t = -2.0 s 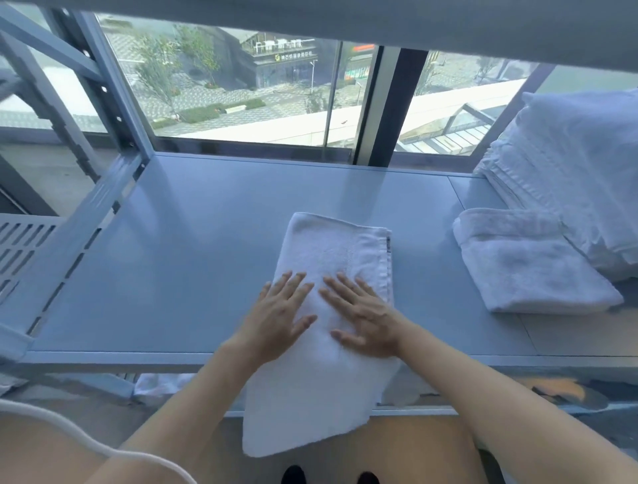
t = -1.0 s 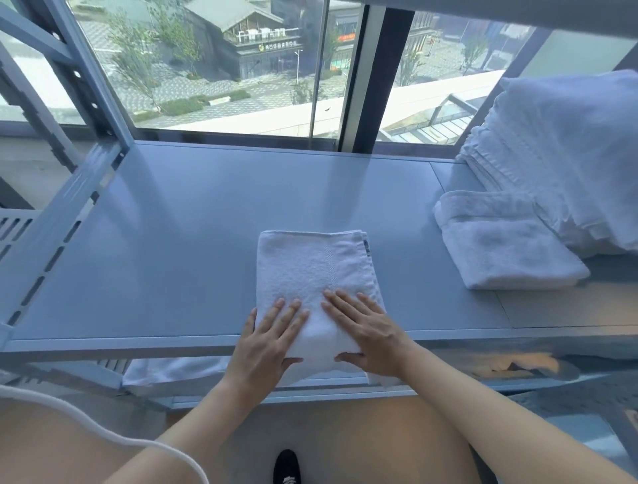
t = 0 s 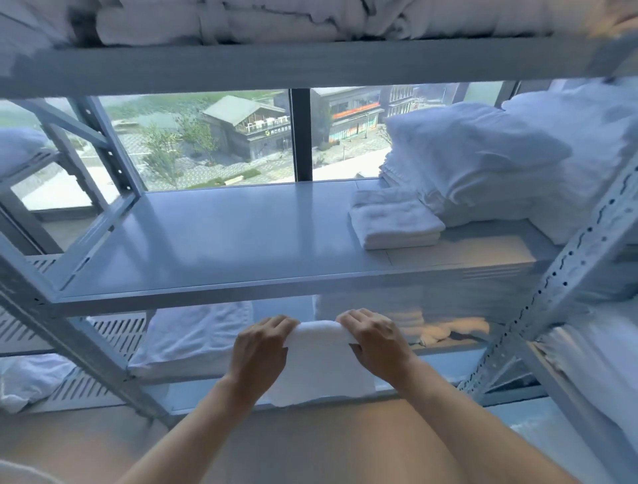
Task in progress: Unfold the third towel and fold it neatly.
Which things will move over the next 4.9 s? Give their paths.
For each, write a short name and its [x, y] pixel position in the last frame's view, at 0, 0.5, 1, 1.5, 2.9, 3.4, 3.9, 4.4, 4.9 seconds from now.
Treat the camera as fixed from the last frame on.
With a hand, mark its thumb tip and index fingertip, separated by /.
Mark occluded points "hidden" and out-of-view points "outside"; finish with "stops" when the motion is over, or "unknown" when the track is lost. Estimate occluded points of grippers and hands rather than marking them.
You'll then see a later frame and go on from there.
white hand towel: [319, 359] [320, 338] [274, 304] [276, 280] [283, 249] [284, 244] [279, 248] stops
folded white towels: [393, 219] [393, 219] [393, 219] [393, 219] [393, 219] [393, 219] [393, 219] [384, 218] [373, 236]
left hand: [274, 357]/[295, 334] [279, 335]/[297, 316] [231, 290]/[245, 275] [228, 253]/[237, 237] [249, 276]/[257, 262] [271, 258]/[275, 255] [365, 229]/[364, 218] [378, 239]/[378, 229] [360, 257]/[362, 248]
right hand: [357, 336]/[342, 326] [356, 321]/[342, 307] [301, 284]/[287, 272] [296, 244]/[287, 236] [302, 272]/[290, 247] [353, 254]/[343, 234] [401, 221]/[401, 207] [390, 223]/[391, 212] [376, 244]/[379, 231]

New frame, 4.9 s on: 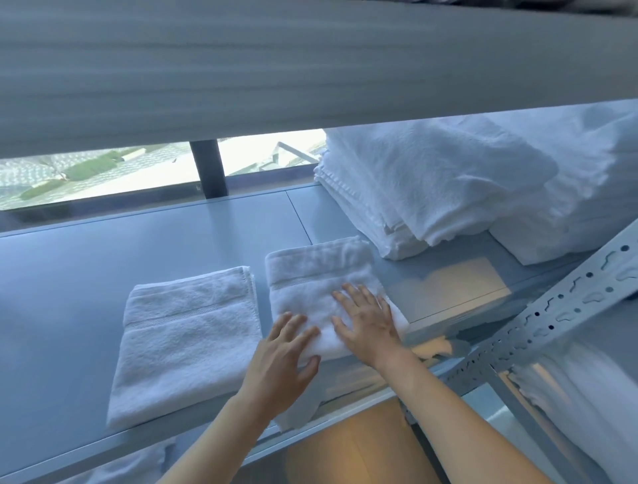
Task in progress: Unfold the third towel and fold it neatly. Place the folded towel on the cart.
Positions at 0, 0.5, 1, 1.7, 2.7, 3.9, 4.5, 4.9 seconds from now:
white hand towel: [185, 342] [185, 342] [185, 342] [185, 342] [202, 400] hidden hidden hidden
folded white towels: [327, 294] [326, 309] [331, 306] [204, 297] [187, 326] [89, 465] hidden hidden
left hand: [318, 353]/[317, 330] [305, 318]/[285, 292] [315, 305]/[297, 281] [163, 303]/[141, 268] [147, 331]/[107, 306] outside unknown
right hand: [334, 315]/[335, 290] [351, 301]/[376, 280] [352, 296]/[373, 279] [226, 286]/[249, 263] [207, 315]/[240, 289] [100, 469]/[151, 352] unknown

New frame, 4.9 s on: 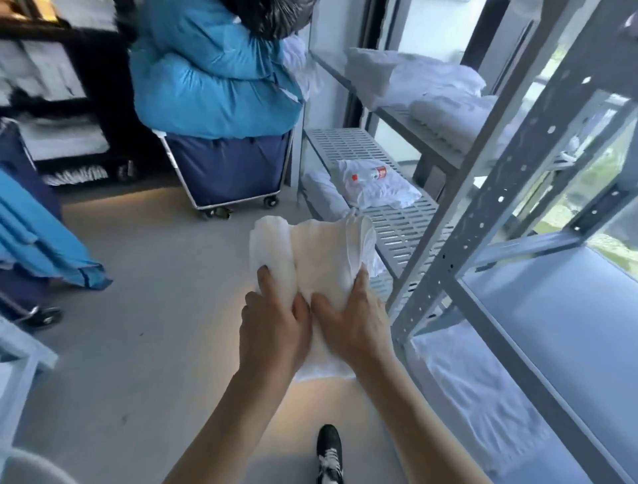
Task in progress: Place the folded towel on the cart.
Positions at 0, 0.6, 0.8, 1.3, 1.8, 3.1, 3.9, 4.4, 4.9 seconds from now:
folded white towels: [313, 287] [277, 203] [250, 192] [165, 154] [94, 121] [66, 70] [12, 44] [24, 36] [25, 36]
left hand: [299, 293]/[266, 270] [274, 205]/[238, 197] [247, 195]/[210, 186] [160, 156]/[129, 149] [93, 125]/[57, 119] [64, 72]/[35, 64] [8, 46]/outside [22, 39]/outside [23, 38]/[0, 31]
right hand: [319, 294]/[366, 260] [284, 203]/[303, 183] [259, 192]/[274, 175] [171, 154]/[191, 138] [96, 121]/[121, 110] [73, 68]/[86, 63] [15, 41]/[31, 38] [28, 34]/[38, 32] [29, 34]/[39, 35]

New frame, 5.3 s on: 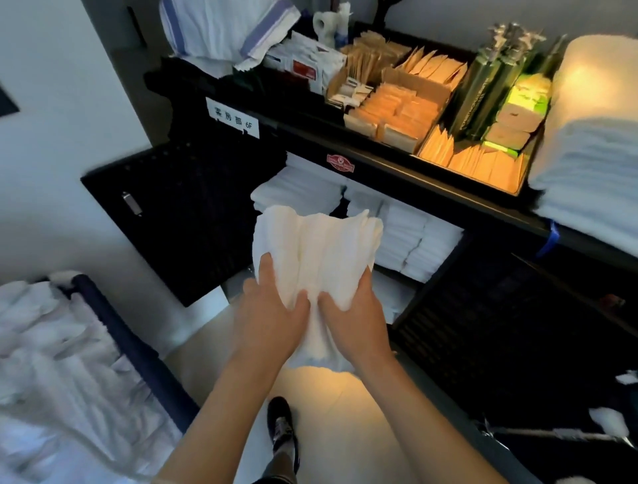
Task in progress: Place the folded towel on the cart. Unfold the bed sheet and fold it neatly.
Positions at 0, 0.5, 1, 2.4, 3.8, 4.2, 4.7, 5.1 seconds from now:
folded white towels: [314, 281] [275, 213] [282, 187] [286, 179] [278, 169] [278, 169] hidden hidden
left hand: [303, 290]/[267, 253] [270, 231]/[249, 204] [276, 197]/[262, 174] [274, 182]/[276, 172] [174, 203]/[163, 187] [13, 235]/outside unknown
right hand: [321, 293]/[350, 263] [285, 236]/[307, 217] [290, 207]/[308, 198] [301, 188]/[320, 171] [203, 198]/[202, 169] [66, 169]/[47, 129] unknown

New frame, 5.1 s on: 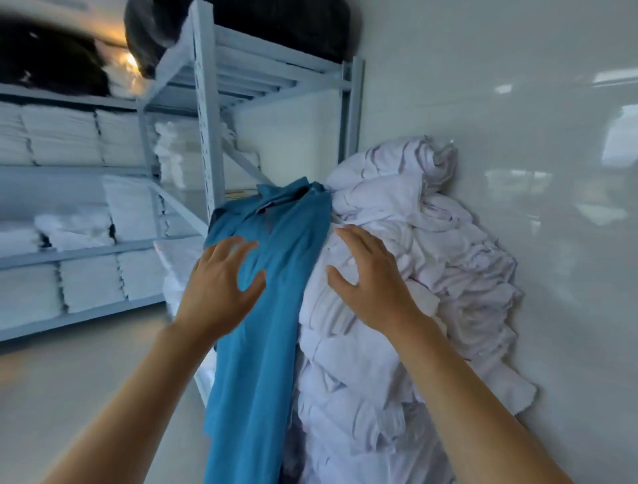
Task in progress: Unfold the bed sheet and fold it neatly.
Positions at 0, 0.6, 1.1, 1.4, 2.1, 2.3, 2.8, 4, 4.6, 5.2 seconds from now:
left hand: [262, 272]/[254, 246] outside outside outside [4, 211]/outside [16, 204]/[10, 193] [17, 190]/[15, 182] [122, 199]/[123, 196] [126, 202]/[129, 200] [135, 215]/[139, 214]
right hand: [331, 265]/[340, 230] [85, 244]/[95, 212] [31, 238]/[37, 212] [48, 222]/[53, 203] [67, 212]/[71, 198] [67, 206]/[71, 194] [58, 197]/[66, 188] [146, 207]/[151, 203] [144, 208]/[151, 205] [142, 218]/[153, 219]

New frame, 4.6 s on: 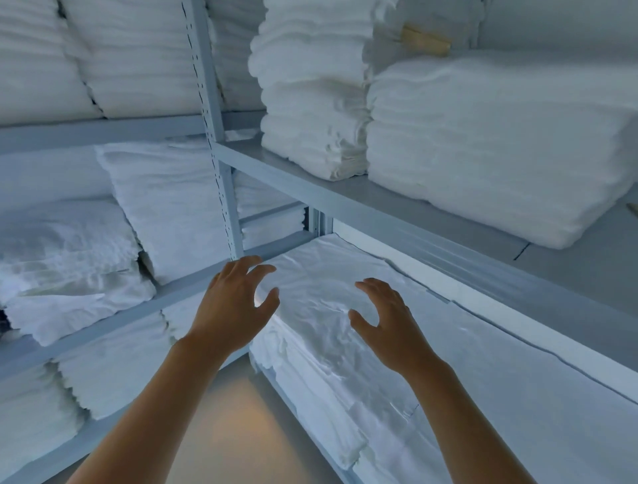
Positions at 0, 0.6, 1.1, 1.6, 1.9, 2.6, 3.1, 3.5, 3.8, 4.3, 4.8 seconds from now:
white bed sheet: [329, 289] [329, 289] [329, 289] [329, 289] [329, 289] [308, 291] stops
left hand: [275, 289]/[271, 270] [268, 296]/[272, 282] [261, 281]/[264, 273] [285, 290]/[291, 281] [289, 298]/[299, 290] [278, 294]/[287, 295] [279, 292]/[279, 301] [266, 277]/[269, 275] [249, 280]/[254, 273] [241, 269]/[236, 269] [248, 274]/[254, 264]
right hand: [351, 310]/[357, 282] [315, 320]/[331, 304] [296, 297]/[306, 286] [297, 300]/[310, 293] [301, 290]/[316, 282] [291, 299]/[305, 291] [289, 296]/[303, 287] [286, 278]/[295, 273] [270, 270]/[280, 264] stops

